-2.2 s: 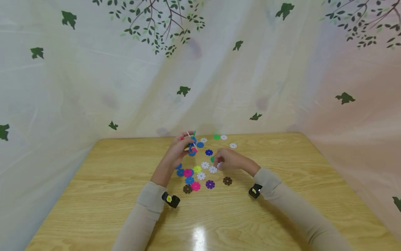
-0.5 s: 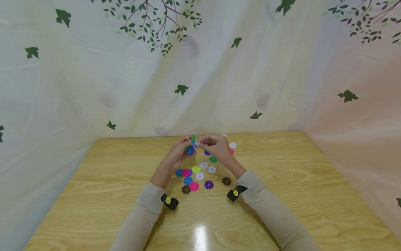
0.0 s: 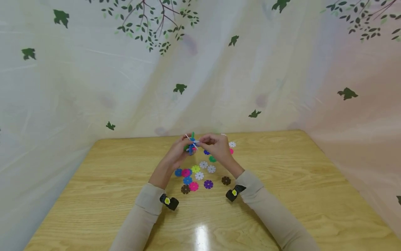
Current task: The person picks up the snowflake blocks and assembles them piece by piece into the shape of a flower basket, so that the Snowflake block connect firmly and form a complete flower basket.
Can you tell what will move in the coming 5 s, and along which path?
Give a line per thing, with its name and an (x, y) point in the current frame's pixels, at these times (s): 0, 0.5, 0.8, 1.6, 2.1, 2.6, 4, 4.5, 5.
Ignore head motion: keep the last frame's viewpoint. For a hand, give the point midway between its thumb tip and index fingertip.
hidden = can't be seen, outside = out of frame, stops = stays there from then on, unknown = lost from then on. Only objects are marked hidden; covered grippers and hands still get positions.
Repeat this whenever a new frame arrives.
white snowflake block: (211, 169) (211, 169) (211, 169) (211, 170) (208, 148) (204, 140) (200, 139) (200, 141) hidden
right hand: (199, 143) (198, 142) (204, 152) (211, 171) (208, 147) (204, 138) (203, 139) (204, 144) (221, 173)

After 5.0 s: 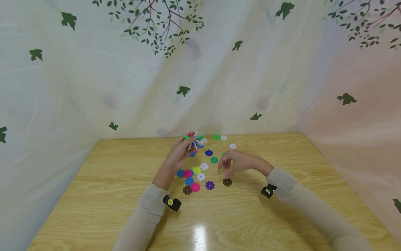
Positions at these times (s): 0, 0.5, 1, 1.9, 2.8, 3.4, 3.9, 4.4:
brown snowflake block: (227, 182) (226, 181) (222, 164) (207, 133) (206, 136) (206, 137) (207, 140) (202, 140)
left hand: (196, 136) (196, 136) (196, 136) (198, 138) (199, 139) (200, 140) (201, 145) (199, 135)
right hand: (223, 174) (228, 183) (221, 165) (208, 131) (206, 133) (205, 135) (207, 139) (203, 139)

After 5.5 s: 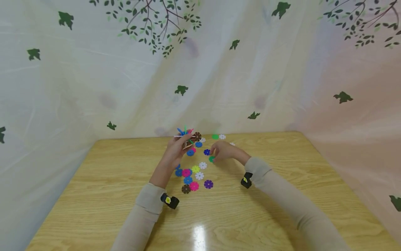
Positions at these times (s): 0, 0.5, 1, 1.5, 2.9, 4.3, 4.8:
brown snowflake block: (197, 137) (197, 138) (196, 137) (199, 140) (202, 144) (194, 139) (193, 141)
green snowflake block: (212, 159) (212, 162) (210, 151) (206, 130) (201, 134) (196, 130) (196, 132)
left hand: (192, 134) (192, 134) (193, 134) (195, 135) (195, 142) (190, 128) (190, 130)
right hand: (213, 159) (213, 162) (211, 150) (207, 128) (203, 133) (201, 144) (204, 170)

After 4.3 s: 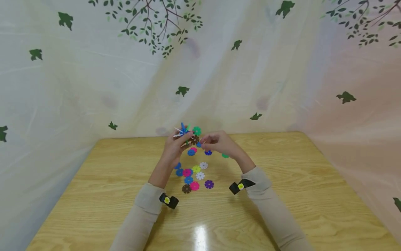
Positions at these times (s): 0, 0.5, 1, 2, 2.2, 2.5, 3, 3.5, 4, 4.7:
multicolored snowflake block assembly: (187, 135) (187, 137) (189, 141) (193, 147) stops
brown snowflake block: (195, 140) (194, 142) (195, 146) (196, 154) stops
green snowflake block: (197, 131) (197, 133) (199, 138) (202, 147) stops
purple snowflake block: (209, 184) (209, 184) (208, 185) (214, 157) (213, 141) (204, 138) stops
left hand: (190, 129) (191, 131) (193, 136) (195, 144) (196, 145) stops
right hand: (202, 145) (205, 171) (208, 186) (213, 158) (212, 140) (205, 135) (204, 136) stops

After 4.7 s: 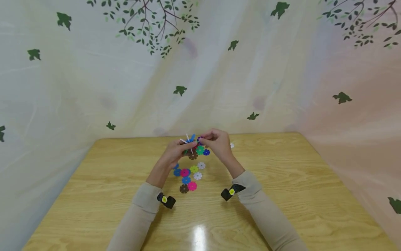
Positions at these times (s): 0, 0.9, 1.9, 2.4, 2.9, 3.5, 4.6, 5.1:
multicolored snowflake block assembly: (191, 146) (188, 140) (187, 142) (189, 144) (190, 145) (190, 145) (186, 140) (184, 138)
brown snowflake block: (193, 155) (184, 149) (183, 150) (184, 153) (185, 153) (185, 153) hidden (173, 138)
green snowflake block: (200, 150) (192, 146) (191, 148) (191, 151) (192, 153) (192, 153) (186, 150) (182, 147)
purple snowflake block: (200, 140) (196, 138) (196, 141) (198, 144) (199, 147) (199, 147) (194, 146) (189, 145)
white snowflake block: (201, 165) (201, 165) (204, 166) (205, 144) (202, 135) (200, 137) (197, 137) (195, 137)
left hand: (196, 145) (189, 134) (191, 137) (193, 139) (195, 140) (195, 140) (188, 133) (186, 131)
right hand: (201, 138) (201, 152) (205, 166) (206, 143) (203, 132) (200, 135) (198, 135) (197, 136)

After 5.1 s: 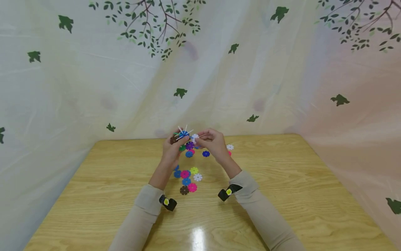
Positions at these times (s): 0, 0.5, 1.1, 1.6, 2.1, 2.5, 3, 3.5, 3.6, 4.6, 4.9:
green snowflake block: (182, 148) (180, 147) (178, 147) (179, 147) hidden hidden hidden hidden hidden (174, 143) (175, 142)
white snowflake block: (195, 138) (192, 138) (191, 138) (192, 139) (192, 142) (193, 145) (194, 146) (193, 147) stops
white snowflake block: (198, 178) (198, 178) (197, 178) (202, 178) (203, 149) (199, 134) (197, 137) (195, 138) (195, 138) (197, 140) (198, 142)
right hand: (197, 137) (196, 141) (197, 177) (203, 177) (203, 148) (199, 132) (197, 135) (197, 136) (197, 136) (215, 144) (224, 150)

